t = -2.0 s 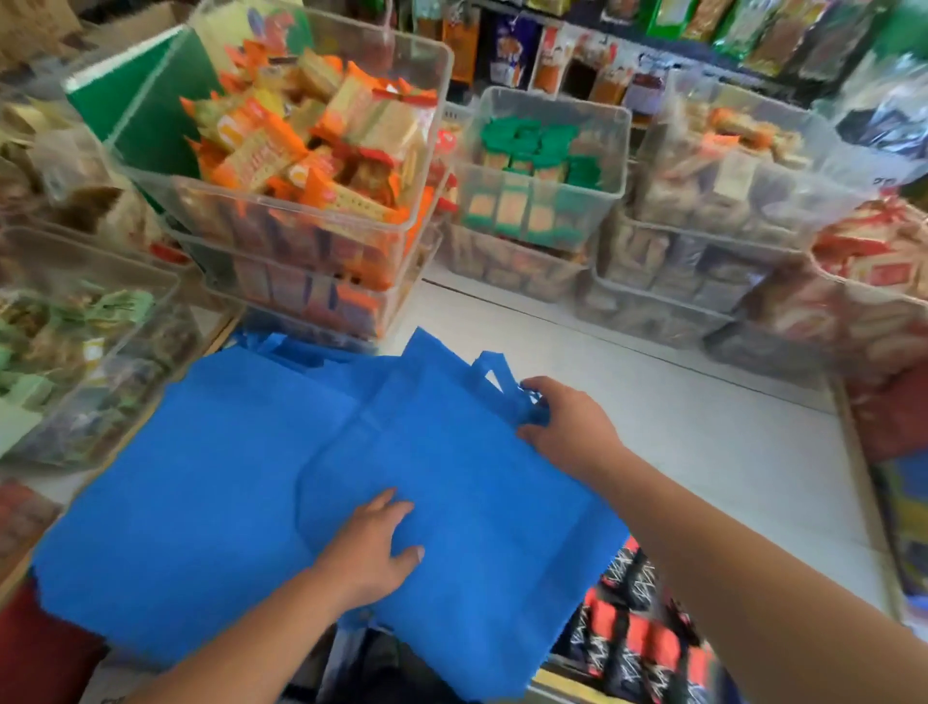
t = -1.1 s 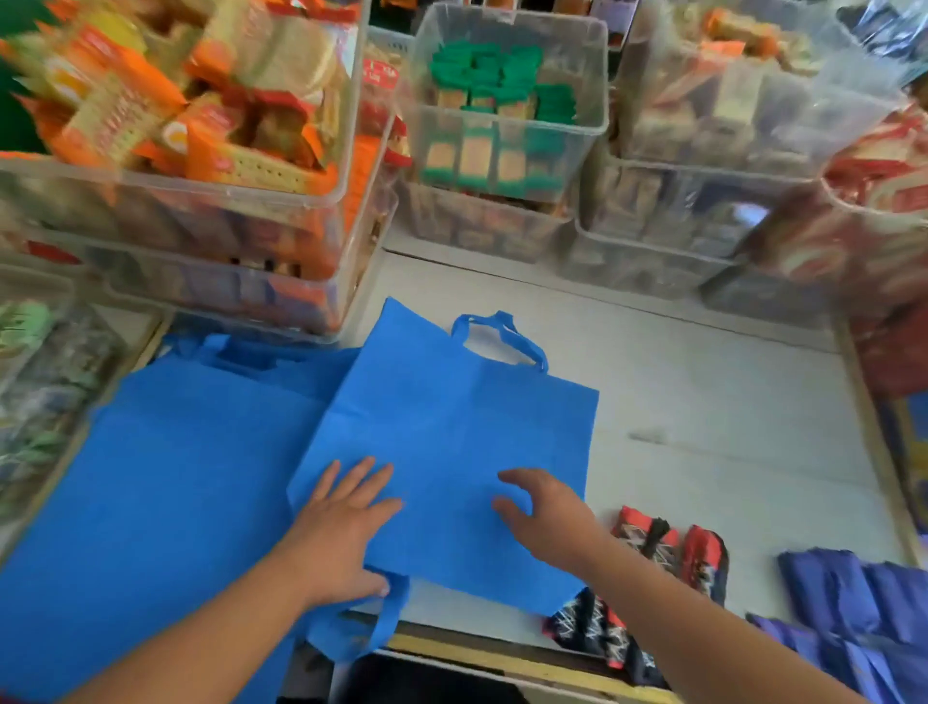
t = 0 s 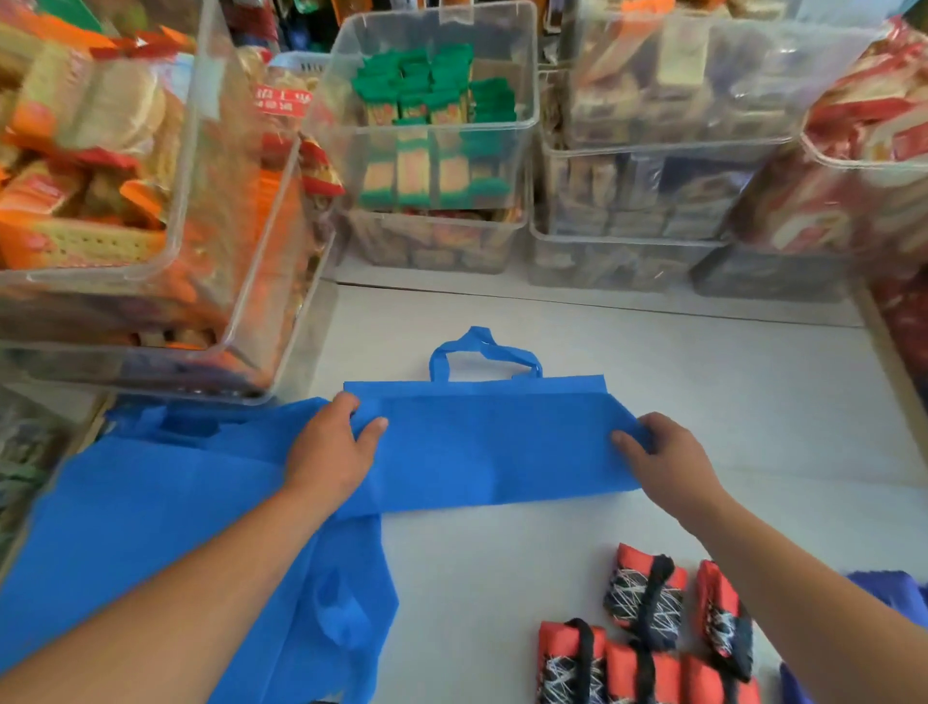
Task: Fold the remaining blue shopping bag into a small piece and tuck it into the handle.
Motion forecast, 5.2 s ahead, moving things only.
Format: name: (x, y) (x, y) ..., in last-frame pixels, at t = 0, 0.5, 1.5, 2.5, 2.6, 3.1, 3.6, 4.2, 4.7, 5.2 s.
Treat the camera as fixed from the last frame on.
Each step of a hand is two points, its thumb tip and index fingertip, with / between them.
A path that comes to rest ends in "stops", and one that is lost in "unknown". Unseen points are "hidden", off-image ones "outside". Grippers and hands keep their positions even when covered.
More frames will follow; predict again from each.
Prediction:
blue fabric shopping bag: (486, 440) (492, 438) (508, 451) (522, 434) (519, 430) (490, 436) (495, 432) (529, 438) (525, 439) (523, 430)
left hand: (379, 423)/(359, 415) (439, 450)/(437, 419) (456, 459)/(430, 469) (477, 444)/(472, 403) (477, 442)/(471, 402) (454, 461)/(436, 424) (446, 473)/(448, 450) (506, 468)/(509, 467) (513, 427)/(496, 428) (510, 496)/(517, 435)
right hand: (620, 436)/(628, 443) (570, 424)/(563, 391) (563, 453)/(575, 449) (567, 386)/(581, 383) (552, 400)/(562, 369) (513, 414)/(518, 376) (490, 526)/(476, 464) (534, 448)/(512, 447) (540, 388)/(549, 375) (533, 377)/(540, 373)

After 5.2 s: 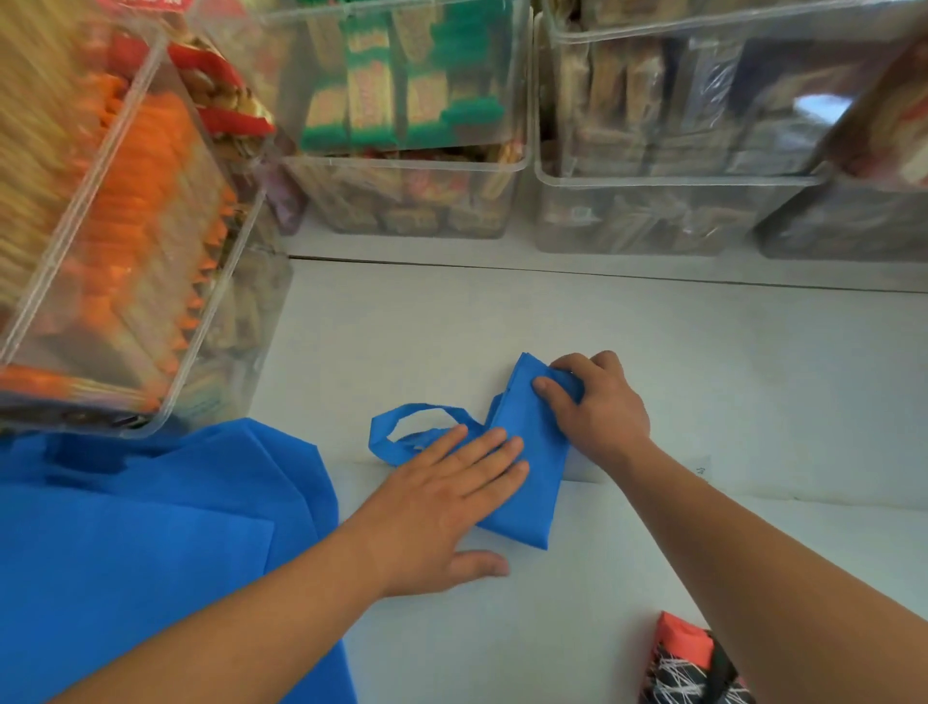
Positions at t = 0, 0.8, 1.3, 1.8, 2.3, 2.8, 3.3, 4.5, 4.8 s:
blue fabric shopping bag: (528, 450) (523, 448) (534, 423) (530, 411) (521, 412) (522, 423) (552, 558) hidden hidden
left hand: (509, 549)/(520, 461) (552, 534)/(548, 451) (530, 446)/(499, 428) (542, 369)/(513, 360) (492, 428)/(509, 373) (495, 462)/(502, 401) (516, 525)/(511, 381) unknown
right hand: (542, 376)/(552, 369) (533, 378)/(546, 364) (549, 366)/(538, 370) (547, 371)/(547, 358) (540, 365)/(542, 375) (544, 378)/(544, 380) (506, 469)/(528, 448) unknown

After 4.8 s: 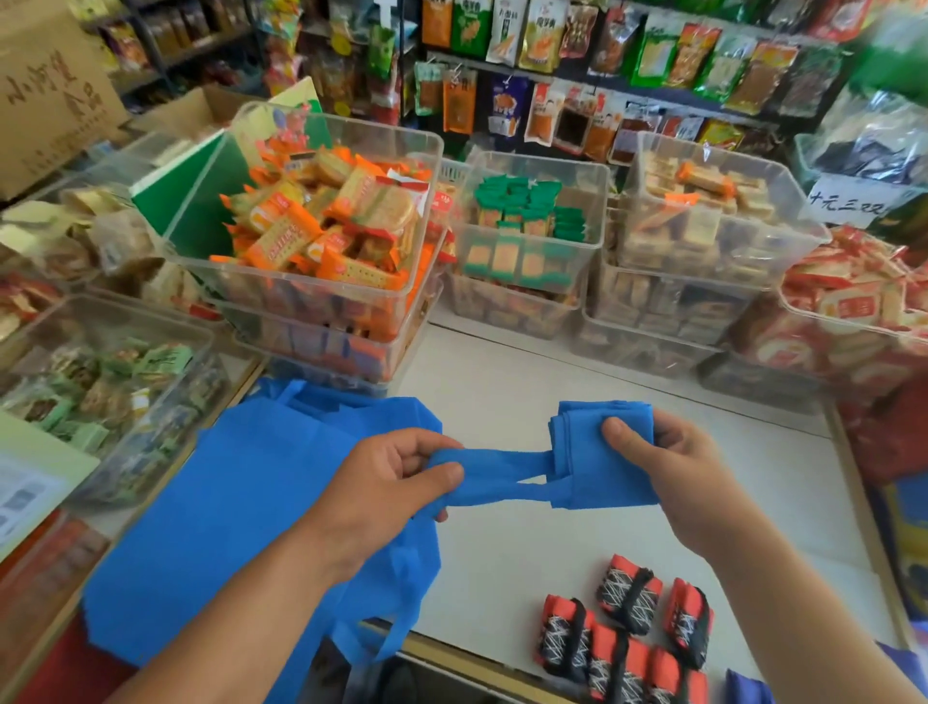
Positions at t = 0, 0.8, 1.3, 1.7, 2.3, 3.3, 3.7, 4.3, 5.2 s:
blue fabric shopping bag: (592, 457) (600, 457) (589, 481) (593, 457) (614, 464) (557, 501) (545, 510) (546, 507) (559, 521)
left hand: (456, 471)/(462, 457) (506, 506)/(508, 493) (453, 428)/(451, 451) (474, 470)/(470, 469) (462, 498)/(495, 483) (455, 458)/(450, 497) (495, 451)/(496, 481) (522, 446)/(521, 472) (537, 465)/(541, 496)
right hand: (611, 425)/(595, 415) (597, 409)/(590, 415) (597, 442)/(581, 442) (609, 441)/(603, 422) (617, 429)/(602, 420) (556, 474)/(557, 461) (541, 496)/(546, 479) (535, 525)/(531, 487) (570, 526)/(556, 498)

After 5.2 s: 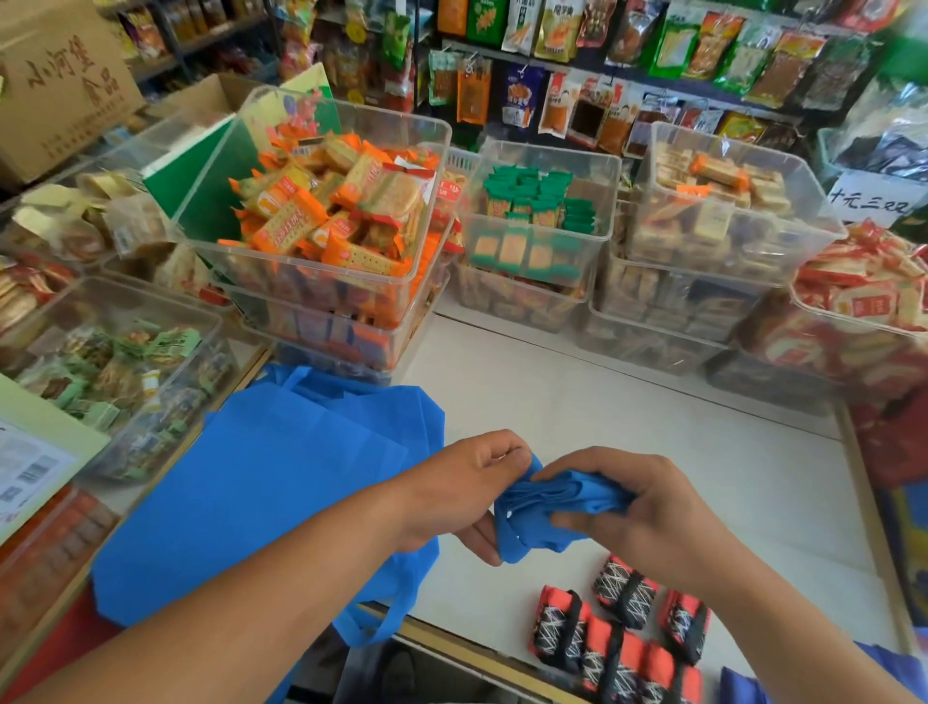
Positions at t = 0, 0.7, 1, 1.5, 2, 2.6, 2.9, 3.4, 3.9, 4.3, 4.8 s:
blue fabric shopping bag: (551, 508) (551, 529) (561, 534) (621, 533) (623, 553) (543, 494) (560, 495) (608, 524) (640, 523) (646, 530) (640, 541)
left hand: (531, 453)/(535, 484) (523, 449)/(543, 445) (532, 458)/(525, 456) (599, 506)/(604, 510) (586, 508)/(603, 517) (491, 440)/(504, 455) (493, 433)/(505, 451) (540, 471)/(534, 481) (559, 467)/(545, 470) (567, 466)/(559, 468) (608, 486)/(599, 491)
right hand: (562, 514)/(548, 485) (540, 529)/(558, 515) (557, 522)/(587, 518) (607, 507)/(614, 499) (621, 541)/(629, 507) (547, 488)/(555, 450) (572, 486)/(578, 450) (627, 517)/(633, 479) (659, 518)/(665, 479) (663, 522)/(665, 487) (651, 533)/(653, 493)

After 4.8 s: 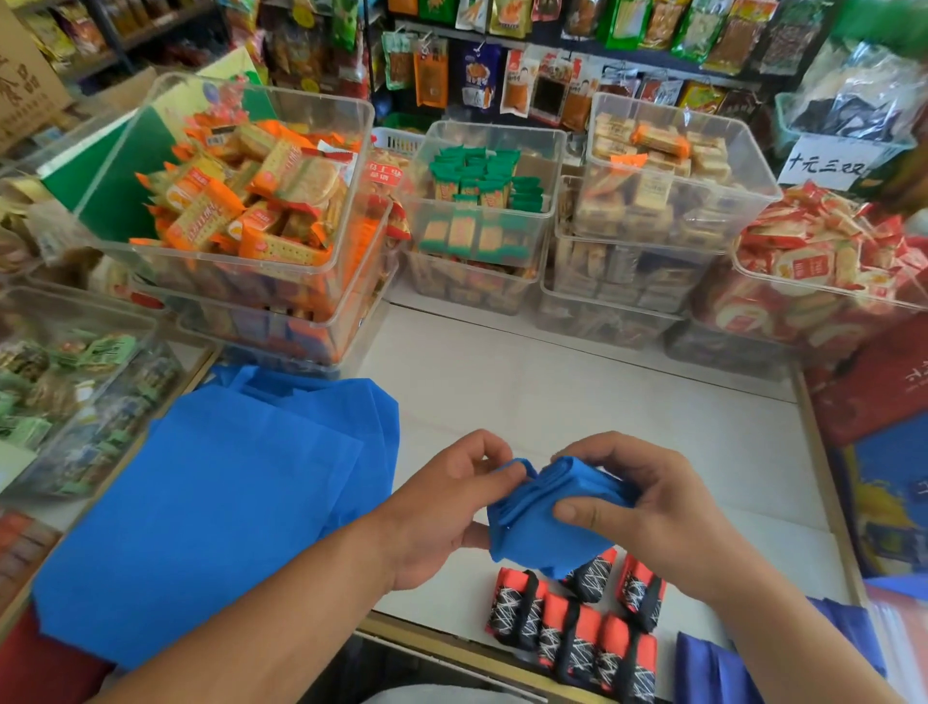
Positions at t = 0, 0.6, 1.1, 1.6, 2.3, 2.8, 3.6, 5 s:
blue fabric shopping bag: (551, 518) (555, 500) (563, 479) (557, 470) (559, 485) (546, 485) (529, 472) (521, 444)
left hand: (524, 465)/(516, 471) (522, 496)/(532, 467) (523, 477)/(510, 481) (499, 470)/(497, 478) (552, 454)/(531, 446) (526, 473)/(527, 461) (511, 459)/(518, 432) (488, 411)/(506, 407)
right hand: (557, 509)/(562, 469) (555, 481)/(582, 463) (567, 457)/(601, 453) (558, 441)/(592, 441) (541, 495)/(540, 459) (527, 493)/(528, 463) (510, 484)/(513, 464) (520, 437)/(497, 423)

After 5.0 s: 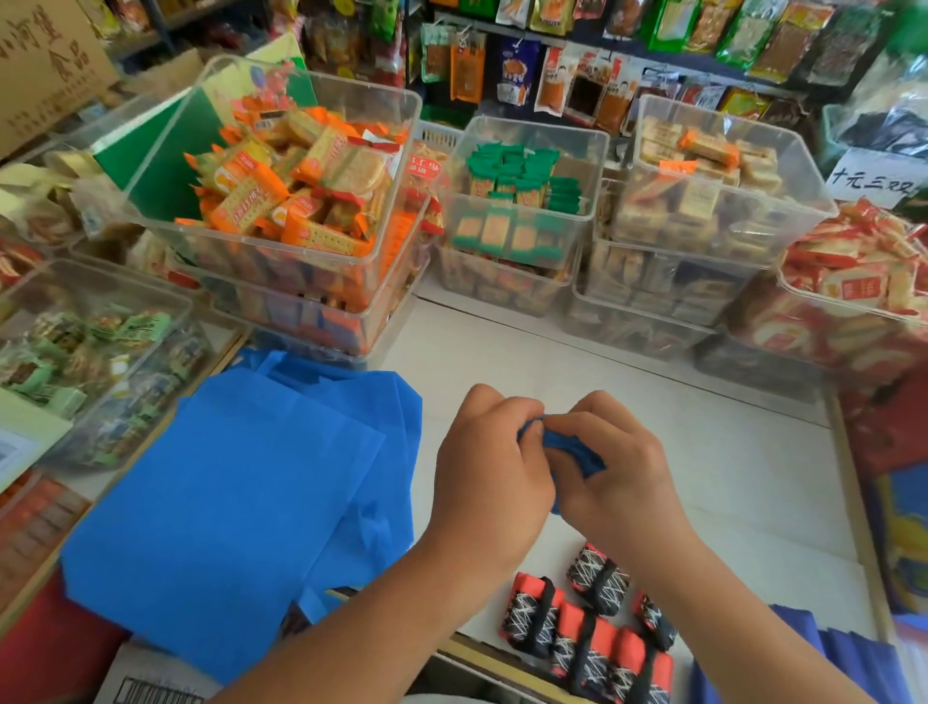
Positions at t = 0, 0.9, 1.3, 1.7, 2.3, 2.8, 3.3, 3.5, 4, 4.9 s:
blue fabric shopping bag: (563, 453) (539, 469) (525, 500) (525, 499) (491, 493) (497, 491) (498, 487) (495, 492) (432, 573) (410, 608)
left hand: (531, 416)/(550, 414) (515, 435)/(519, 408) (507, 466)/(524, 451) (511, 464)/(514, 442) (481, 459)/(485, 445) (472, 464)/(474, 448) (487, 492)/(477, 461) (473, 472)/(476, 457) (424, 559)/(414, 561) (313, 559)/(279, 542)
right hand: (560, 445)/(539, 429) (546, 443)/(553, 411) (533, 465)/(534, 459) (537, 458)/(535, 452) (519, 460)/(507, 450) (523, 452)/(512, 443) (530, 440)/(516, 452) (526, 447)/(510, 457) (498, 553)/(491, 561) (374, 554)/(367, 555)

